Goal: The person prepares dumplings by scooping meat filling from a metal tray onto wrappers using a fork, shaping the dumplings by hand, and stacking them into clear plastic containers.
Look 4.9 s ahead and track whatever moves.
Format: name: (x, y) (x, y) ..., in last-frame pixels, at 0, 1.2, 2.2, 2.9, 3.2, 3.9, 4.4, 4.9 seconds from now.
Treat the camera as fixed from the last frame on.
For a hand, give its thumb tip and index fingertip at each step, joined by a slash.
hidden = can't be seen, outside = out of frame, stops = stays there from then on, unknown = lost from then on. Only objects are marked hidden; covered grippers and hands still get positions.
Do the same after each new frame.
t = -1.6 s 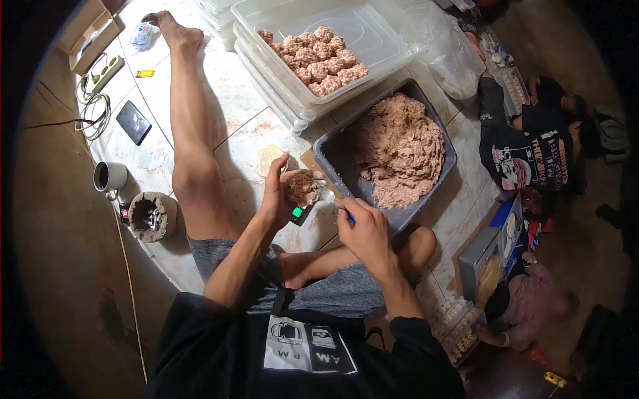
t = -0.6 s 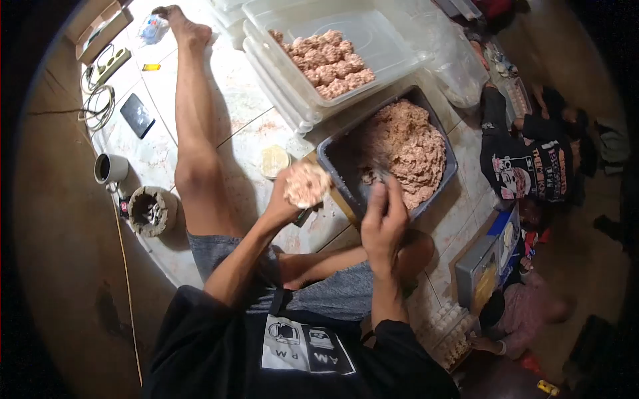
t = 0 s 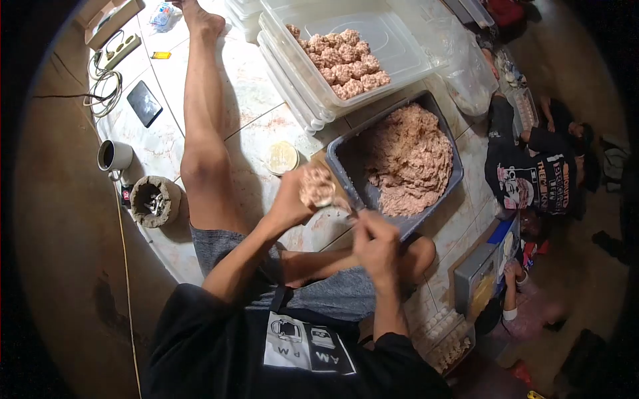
fork with blue handle: (346, 209) (355, 215) (392, 215) (360, 225) (378, 222) (360, 218) (371, 216) (351, 224)
meat dumpling in round wrapper: (316, 187) (321, 187) (326, 189) (329, 202) (328, 198) (327, 198) (322, 187) (331, 204)
left hand: (337, 198)/(327, 185) (347, 209)/(329, 197) (339, 198)/(328, 189) (331, 210)/(331, 201) (331, 204)/(325, 198) (337, 212)/(332, 203) (336, 199)/(327, 185) (334, 208)/(328, 199)
right hand: (359, 221)/(359, 216) (356, 223)/(356, 225) (399, 216)/(399, 212) (364, 228)/(366, 224) (380, 224)/(382, 221) (364, 222)/(366, 219) (371, 217)/(374, 215) (358, 222)/(362, 221)

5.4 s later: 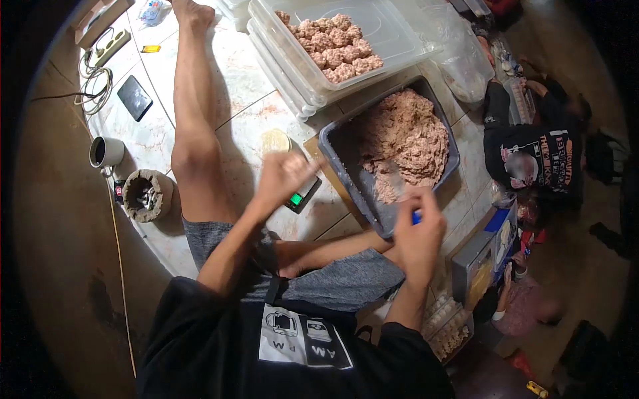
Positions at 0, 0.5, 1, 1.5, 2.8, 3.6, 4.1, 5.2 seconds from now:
fork with blue handle: (404, 195) (388, 197) hidden hidden hidden (384, 172) (373, 168) (376, 189)
meat dumpling in round wrapper: (294, 167) (316, 180) (320, 176) hidden (304, 182) stops
meat dumpling in round wrapper: hidden hidden hidden hidden hidden (263, 134) (270, 143) (294, 153)
left hand: (316, 173)/(305, 172) (336, 186)/(320, 188) (319, 192)/(324, 171) (309, 188)/(307, 171) (290, 150)/(284, 146) (269, 128)/(264, 129) (253, 123)/(276, 123) (286, 138)/(303, 135)
right hand: (407, 198)/(409, 195) (396, 201)/(395, 200) (398, 194)/(397, 187) (383, 190)/(383, 188) (384, 196)/(386, 188) (387, 181)/(386, 168) (376, 179)/(375, 176) (391, 199)/(390, 195)

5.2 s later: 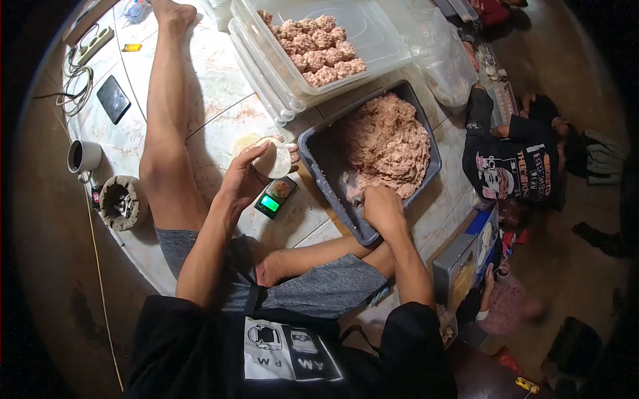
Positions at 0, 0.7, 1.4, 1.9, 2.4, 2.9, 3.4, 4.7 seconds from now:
fork with blue handle: (355, 195) (368, 209) (392, 201) (385, 199) (383, 204) (398, 211) (403, 217) hidden
meat dumpling in round wrapper: (272, 160) (285, 167) (266, 166) (273, 170) (267, 167) (259, 159) stops
left hand: (264, 144)/(281, 140) (281, 151)/(296, 146) (261, 144)/(269, 149) (255, 143)/(286, 145) (245, 142)/(278, 142) (239, 138)/(270, 136) stops
right hand: (371, 205)/(369, 201) (379, 214)/(376, 213) (397, 207)/(397, 210) (387, 207)/(385, 209) (385, 210)/(391, 195) (402, 215)/(402, 209) (411, 223)/(408, 224) (365, 214)/(364, 212)

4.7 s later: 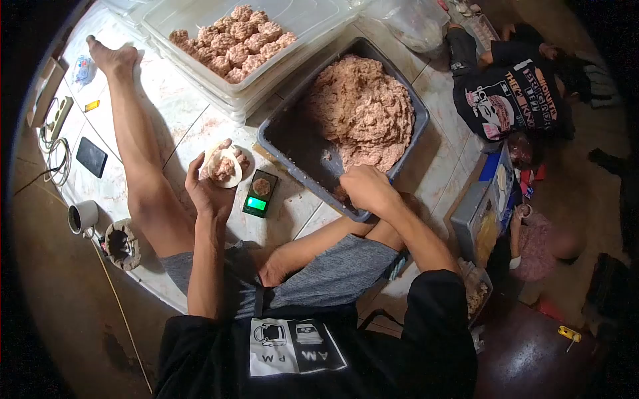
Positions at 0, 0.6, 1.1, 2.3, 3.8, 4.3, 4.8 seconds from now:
fork with blue handle: hidden (282, 197) (249, 200) (250, 199) (295, 209) (292, 205) (316, 197)
meat dumpling in round wrapper: (225, 170) (252, 176) (236, 173) (235, 178) (272, 197) (265, 176) (266, 189)
left hand: (199, 155)/(227, 140) (223, 159)/(258, 149) (200, 161)/(240, 150) (193, 166)/(236, 154) (289, 199)/(278, 185) (293, 201)/(272, 165) (292, 202)/(275, 181)
right hand: (354, 189)/(353, 187) (299, 196)/(295, 182) (276, 199)/(273, 190) (274, 197)/(274, 191) (310, 205)/(306, 195) (314, 211)/(310, 203) (326, 202)/(325, 197)

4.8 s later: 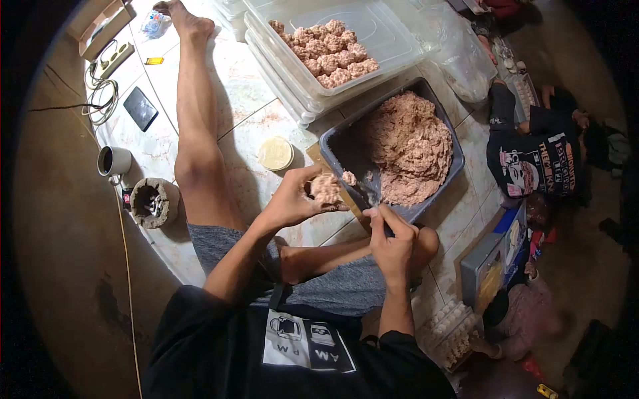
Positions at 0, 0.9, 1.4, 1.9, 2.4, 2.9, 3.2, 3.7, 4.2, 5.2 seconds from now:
fork with blue handle: (374, 205) (349, 228) (377, 207) (368, 213) (406, 197) (381, 182) stops
meat dumpling in round wrapper: hidden hidden hidden hidden (304, 190) (304, 184) (305, 50) hidden hidden hidden
meat dumpling in round wrapper: (324, 189) (318, 189) (326, 191) (314, 177) (276, 153) (254, 168) (276, 166) (254, 177) (270, 161) (277, 5)
left hand: (345, 206)/(334, 184) (339, 208)/(330, 194) (338, 201)/(331, 184) (333, 191)/(323, 175) (300, 152)/(288, 162) (280, 157)/(269, 158) (300, 166)/(286, 167) (285, 172)/(270, 174) (301, 168)/(285, 153) (237, 142)/(266, 151)
right hand: (373, 215)/(372, 210) (359, 219)/(362, 222) (387, 195)/(385, 208) (386, 201)/(384, 203) (413, 186)/(418, 178) (301, 198)/(298, 189) (316, 64)/(312, 40) outside/(266, 10) (307, 56)/(294, 39) outside

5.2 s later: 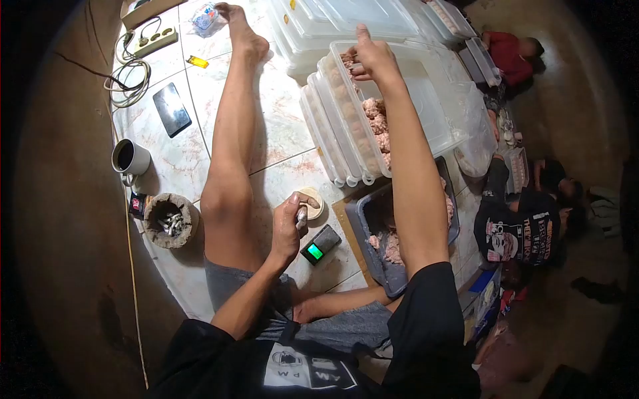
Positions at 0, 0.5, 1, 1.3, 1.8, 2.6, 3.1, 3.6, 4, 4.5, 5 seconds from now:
fork with blue handle: (452, 277) (452, 277) (430, 267) (425, 264) (380, 259) hidden hidden (414, 249) (372, 258) (372, 252) (374, 265)
meat dumpling in round wrapper: hidden hidden (316, 208) (319, 206) (356, 248) (334, 233) (338, 232) (335, 221) (345, 232) (329, 220) (336, 224)
left hand: (294, 194)/(315, 207) (325, 217)/(317, 200) (319, 201)/(319, 200) (308, 185)/(324, 187) (355, 227)/(363, 233) (333, 215)/(343, 220) (332, 210)/(345, 217) (328, 202)/(341, 204) (325, 202)/(351, 210) (304, 197)/(333, 202) (320, 200)/(345, 205)
right hand: (357, 25)/(351, 54) (445, 105)/(455, 90) (409, 257)/(417, 254) (423, 275)/(421, 278) (376, 275)/(380, 263) (419, 270)/(415, 270) (405, 261)/(404, 261) (410, 255)/(408, 248) (375, 262)/(373, 249) (375, 265)/(374, 252) (380, 277)/(378, 265)

